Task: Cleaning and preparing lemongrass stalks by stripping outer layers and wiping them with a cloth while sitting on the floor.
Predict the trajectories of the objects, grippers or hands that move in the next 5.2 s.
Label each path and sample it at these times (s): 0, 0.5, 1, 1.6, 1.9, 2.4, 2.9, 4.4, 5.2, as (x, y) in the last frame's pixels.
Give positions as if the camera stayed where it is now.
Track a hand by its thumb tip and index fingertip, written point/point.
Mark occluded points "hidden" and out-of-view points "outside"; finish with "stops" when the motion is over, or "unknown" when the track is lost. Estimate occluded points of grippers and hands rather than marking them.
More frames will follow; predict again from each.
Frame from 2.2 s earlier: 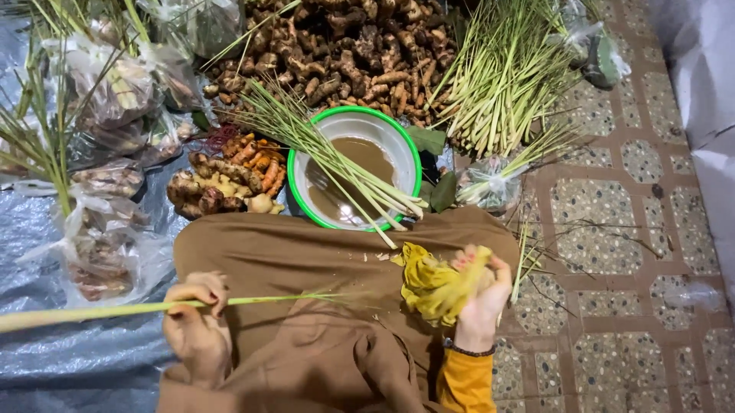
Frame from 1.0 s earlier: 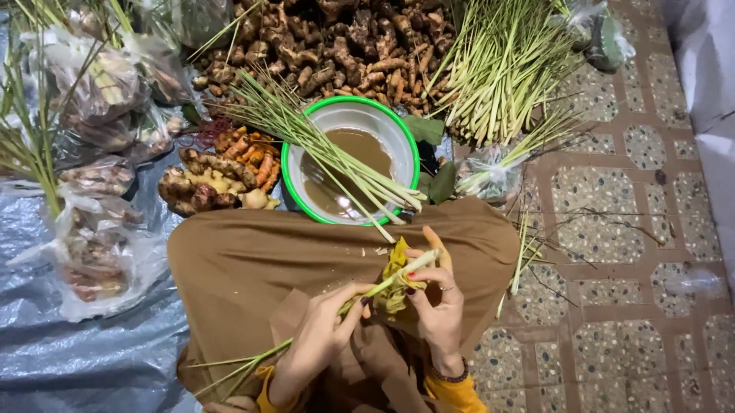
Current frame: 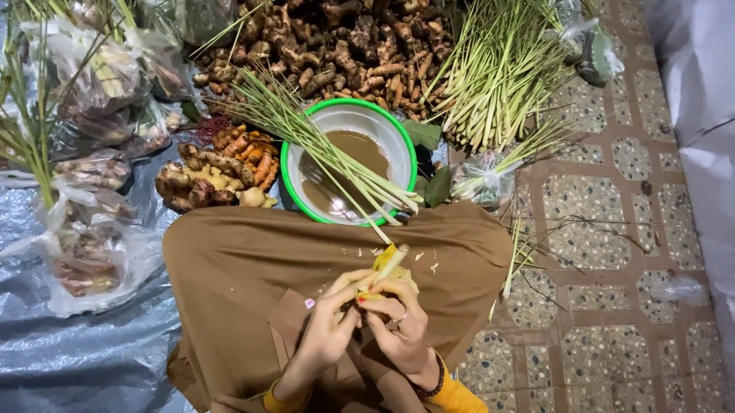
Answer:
lemongrass stalk: (365, 288) (371, 286) (371, 306) (380, 312) (372, 305) (369, 290) (376, 304) (355, 307) (353, 322)
yellow cloth: (388, 275) (386, 274) (375, 278) (380, 278) (377, 276) (372, 268) (373, 270) (373, 271) (369, 278)
left hand: (357, 313)/(378, 278) (362, 311)/(374, 282) (364, 325)/(383, 299) (376, 326)/(393, 296) (367, 318)/(382, 293) (363, 315)/(374, 292) (372, 320)/(385, 291) (368, 308)/(366, 298) (373, 312)/(373, 302)
right hand: (365, 311)/(362, 298) (374, 296)/(375, 279) (390, 286)/(397, 275) (404, 278)/(409, 270) (392, 292)/(389, 282) (372, 294)/(368, 288) (399, 265)/(403, 260) (370, 291)/(384, 281) (392, 282)/(398, 275)

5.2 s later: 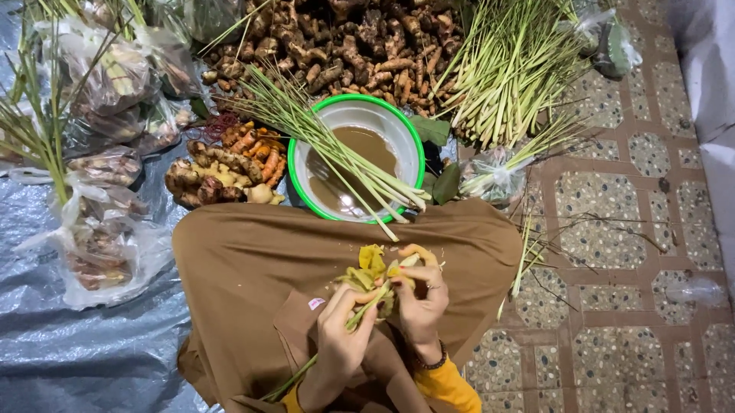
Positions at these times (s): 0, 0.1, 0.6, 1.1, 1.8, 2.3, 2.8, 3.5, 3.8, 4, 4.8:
lemongrass stalk: (355, 320) (358, 321) (351, 316) (349, 316) (344, 315) (348, 307) (351, 308) (371, 308) (375, 310) (374, 310) (326, 232)
yellow cloth: (372, 275) (382, 281) (372, 271) (369, 273) (369, 270) (368, 271) (369, 271) (379, 276) (395, 285) stops
left hand: (376, 310)/(376, 300) (379, 313)/(379, 304) (371, 309)/(369, 298) (367, 306)/(368, 297) (363, 308)/(365, 296) (364, 305)/(369, 297) (365, 304)/(375, 298) (367, 307)/(380, 303) (369, 311)/(385, 309) (369, 310)/(384, 308) (346, 268)/(352, 252)
right hand: (394, 280)/(400, 274) (417, 270)/(422, 265) (383, 285)/(387, 277) (383, 284)/(391, 277) (372, 291)/(375, 283) (381, 286)/(388, 277) (380, 289)/(385, 280) (401, 273)/(405, 267) (445, 254)/(437, 250) (442, 260)/(439, 253) (408, 266)/(407, 252)

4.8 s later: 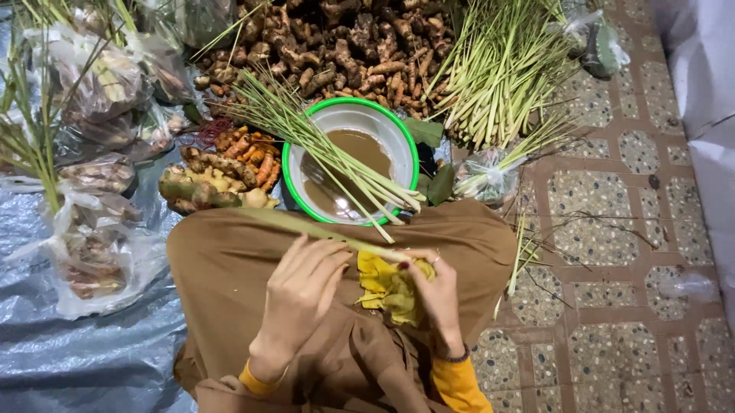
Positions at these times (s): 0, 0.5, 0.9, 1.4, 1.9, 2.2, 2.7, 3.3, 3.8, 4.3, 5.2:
lemongrass stalk: (322, 234) (332, 170) hidden hidden hidden hidden hidden hidden hidden hidden hidden
yellow cloth: (390, 287) (384, 277) (384, 276) (393, 268) (392, 265) (391, 268) (387, 274) (387, 277) (387, 282) (402, 303) (381, 300)
lemongrass stalk: hidden hidden hidden hidden hidden hidden hidden (468, 82) (462, 79) (425, 142) (313, 162)
left hand: (341, 269)/(347, 253) (346, 268)/(351, 255) (353, 257)/(358, 250) (384, 274)/(385, 271) (391, 292)/(386, 296) (393, 301)/(390, 302) (388, 302)/(387, 305) (388, 302)/(380, 307) (388, 309)/(387, 308) (381, 276)/(398, 258) (359, 234)/(370, 219)
right hand: (404, 266)/(402, 252) (407, 225)/(408, 219) (405, 227)/(419, 226) (431, 205)/(422, 196) (457, 146)/(453, 138) (459, 144)/(462, 135) (460, 135)/(459, 130) (460, 142)/(454, 139) (448, 137)/(444, 138) (421, 256)/(408, 229) (373, 276)/(378, 257)

